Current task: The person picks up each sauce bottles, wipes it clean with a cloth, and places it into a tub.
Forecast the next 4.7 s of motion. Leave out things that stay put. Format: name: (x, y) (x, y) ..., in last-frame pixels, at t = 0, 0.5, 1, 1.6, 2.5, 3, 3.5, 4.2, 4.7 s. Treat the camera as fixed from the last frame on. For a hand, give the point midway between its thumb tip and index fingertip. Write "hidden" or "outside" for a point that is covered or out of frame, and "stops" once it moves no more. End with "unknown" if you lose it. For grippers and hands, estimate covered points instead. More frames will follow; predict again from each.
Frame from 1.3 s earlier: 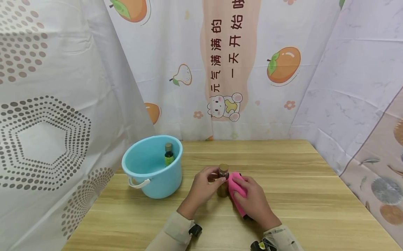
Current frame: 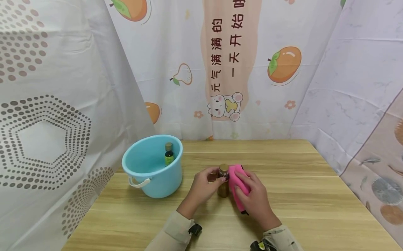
right hand: (235, 181) (233, 185) (233, 188) (233, 187) (235, 180) (234, 182) (233, 184) (233, 190) (233, 188)

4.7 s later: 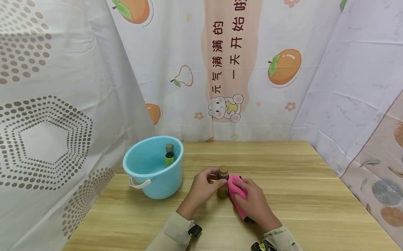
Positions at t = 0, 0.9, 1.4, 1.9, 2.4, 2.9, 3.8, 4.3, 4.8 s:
pink cloth: (236, 195) (238, 187) (238, 189) (237, 192) (236, 195) (236, 195) (238, 187) (238, 188) (237, 191)
right hand: (233, 189) (236, 181) (234, 183) (233, 187) (233, 190) (233, 189) (235, 182) (234, 183) (233, 185)

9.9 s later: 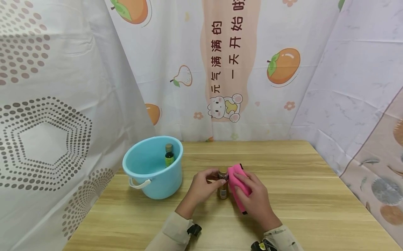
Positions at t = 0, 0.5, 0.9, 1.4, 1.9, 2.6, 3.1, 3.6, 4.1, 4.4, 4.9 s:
pink cloth: (238, 187) (238, 187) (237, 189) (237, 193) (237, 196) (236, 192) (237, 189) (238, 187) (237, 189) (236, 191) (236, 195)
right hand: (234, 182) (234, 182) (233, 184) (232, 187) (233, 190) (232, 187) (232, 184) (234, 182) (233, 183) (232, 187) (232, 190)

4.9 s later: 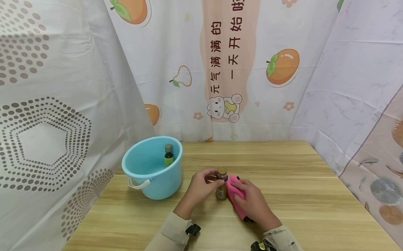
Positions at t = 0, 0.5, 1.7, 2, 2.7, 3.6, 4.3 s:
pink cloth: (236, 195) (235, 195) (238, 185) (237, 187) (235, 192) (235, 194) (236, 189)
right hand: (232, 190) (231, 190) (233, 182) (233, 182) (231, 187) (231, 189) (232, 184)

